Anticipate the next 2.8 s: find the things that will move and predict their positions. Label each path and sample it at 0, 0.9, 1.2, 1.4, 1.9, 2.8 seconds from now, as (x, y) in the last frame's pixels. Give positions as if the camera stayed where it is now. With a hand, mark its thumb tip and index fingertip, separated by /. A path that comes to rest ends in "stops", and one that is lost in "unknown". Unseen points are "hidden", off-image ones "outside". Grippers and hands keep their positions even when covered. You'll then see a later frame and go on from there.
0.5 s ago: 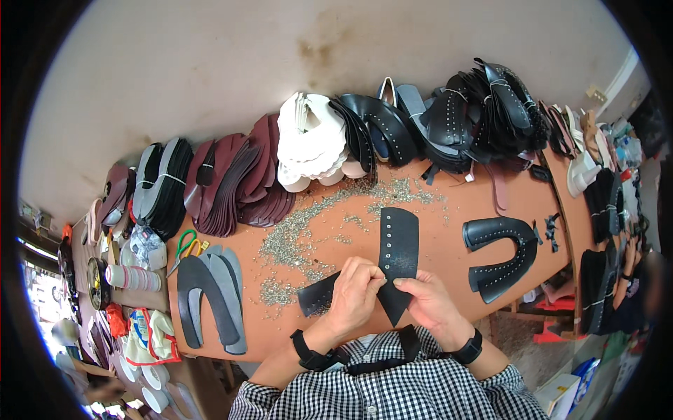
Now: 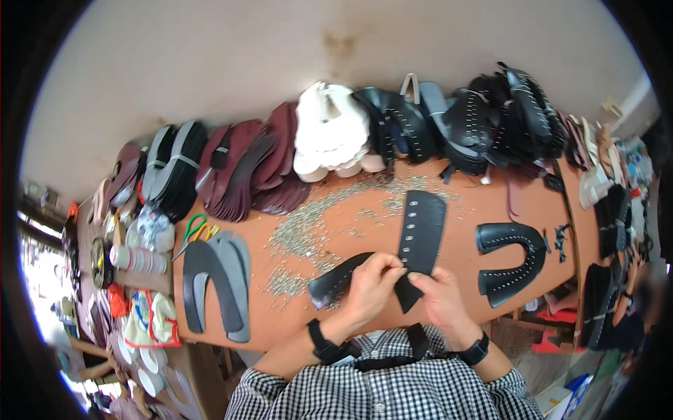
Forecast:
black studded leather shoe upper: (415, 262) (443, 283) stops
left hand: (402, 270)/(395, 266) (312, 273)/(315, 272) (315, 275)/(314, 274) (304, 273)/(305, 271) (311, 272)/(312, 269) (305, 267)/(305, 266)
right hand: (413, 275)/(406, 266) (453, 262)/(451, 250) (451, 263)/(446, 254) (450, 268)/(443, 261) (457, 269)/(450, 258) (448, 269)/(441, 260)

